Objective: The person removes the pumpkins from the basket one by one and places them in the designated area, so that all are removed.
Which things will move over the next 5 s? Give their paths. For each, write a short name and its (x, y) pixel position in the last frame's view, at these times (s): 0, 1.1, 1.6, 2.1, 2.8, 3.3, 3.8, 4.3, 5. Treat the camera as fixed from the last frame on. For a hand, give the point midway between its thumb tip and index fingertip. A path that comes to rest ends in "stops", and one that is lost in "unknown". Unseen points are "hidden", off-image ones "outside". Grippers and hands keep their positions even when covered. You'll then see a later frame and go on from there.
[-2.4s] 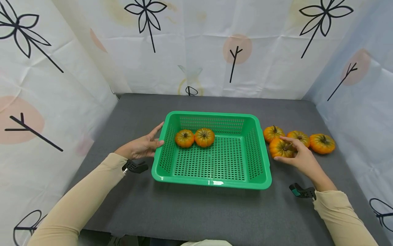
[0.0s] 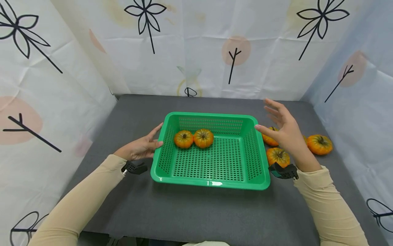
small orange pumpkin: (203, 138) (203, 138) (203, 141) (203, 143) (212, 126) (238, 109) (278, 107) (301, 129) (306, 158)
right hand: (260, 113) (198, 130) (198, 140) (199, 142) (207, 126) (233, 106) (276, 104) (300, 124) (304, 152)

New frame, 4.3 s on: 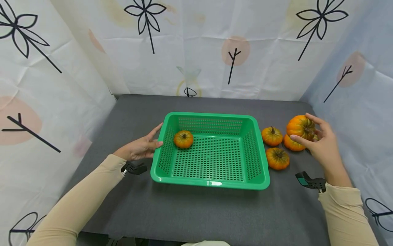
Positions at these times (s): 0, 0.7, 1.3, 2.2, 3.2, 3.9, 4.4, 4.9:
small orange pumpkin: (301, 129) (306, 158) (303, 163) stops
right hand: (300, 124) (303, 152) (299, 157) (301, 148) (217, 112) (183, 135) (180, 138) (178, 142)

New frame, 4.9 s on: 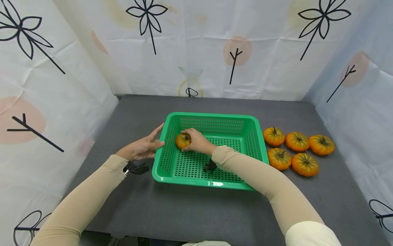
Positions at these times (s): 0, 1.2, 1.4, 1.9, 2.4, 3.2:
small orange pumpkin: (183, 141) (214, 122) (228, 118) (272, 116) (308, 134) (336, 165)
right hand: (179, 142) (208, 123) (223, 118) (267, 114) (301, 128) (332, 158)

